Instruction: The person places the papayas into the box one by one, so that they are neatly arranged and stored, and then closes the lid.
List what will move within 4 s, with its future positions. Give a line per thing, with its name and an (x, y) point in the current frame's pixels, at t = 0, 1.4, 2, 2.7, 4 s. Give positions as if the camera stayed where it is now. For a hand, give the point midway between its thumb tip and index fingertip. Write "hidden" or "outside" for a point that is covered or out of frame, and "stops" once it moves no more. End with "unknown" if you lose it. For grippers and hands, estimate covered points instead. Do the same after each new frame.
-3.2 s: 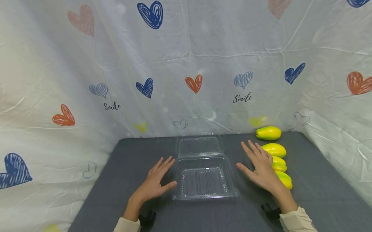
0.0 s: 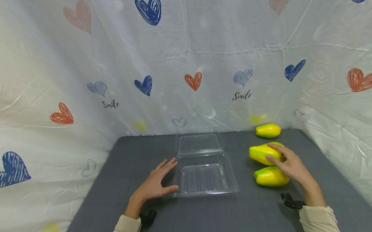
yellow-green papaya: (266, 154) (230, 158) (201, 159) (190, 164) (188, 166)
right hand: (267, 151) (231, 155) (203, 159) (189, 162) (188, 165)

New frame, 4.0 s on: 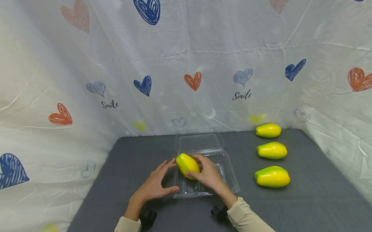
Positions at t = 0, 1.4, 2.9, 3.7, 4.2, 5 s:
yellow-green papaya: (273, 177) (273, 177) (273, 177) (273, 177) (273, 177) (265, 166)
right hand: (188, 165) (187, 164) (249, 149) (269, 159) (269, 171) (262, 160)

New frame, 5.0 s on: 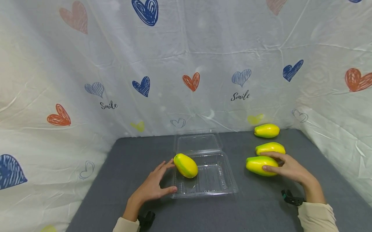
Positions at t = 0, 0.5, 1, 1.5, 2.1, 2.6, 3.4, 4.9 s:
yellow-green papaya: (263, 166) (256, 159) (248, 156) (240, 155) (226, 158) (206, 166) (190, 181) (188, 183)
right hand: (260, 160) (254, 155) (248, 152) (241, 151) (227, 155) (204, 165) (189, 179) (188, 182)

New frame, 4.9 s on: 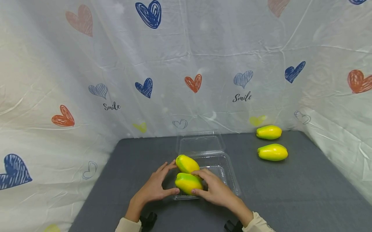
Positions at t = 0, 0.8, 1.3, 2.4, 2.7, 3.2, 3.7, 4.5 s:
right hand: (189, 183) (195, 174) (205, 169) (243, 161) (252, 157) (267, 150) (274, 149) (275, 153)

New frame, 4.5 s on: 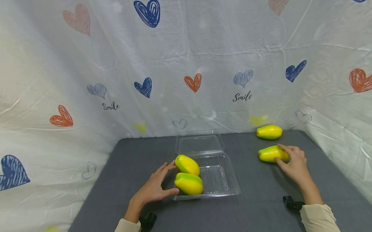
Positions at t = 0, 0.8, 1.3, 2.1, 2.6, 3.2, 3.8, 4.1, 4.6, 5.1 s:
yellow-green papaya: (274, 154) (275, 156) (275, 157) (271, 155) (261, 153) (250, 152) (229, 154) (218, 158) (213, 164) (211, 166)
right hand: (276, 153) (275, 155) (273, 154) (270, 153) (260, 152) (249, 152) (229, 153) (218, 158) (212, 164) (209, 166)

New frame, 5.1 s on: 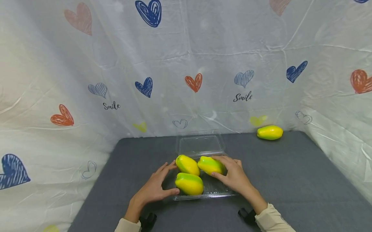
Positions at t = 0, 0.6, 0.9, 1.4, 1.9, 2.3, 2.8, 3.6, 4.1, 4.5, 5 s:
right hand: (210, 166) (210, 166) (211, 166) (211, 165) (216, 160) (223, 156) (231, 153) (249, 148) (258, 145) (265, 139) (272, 135)

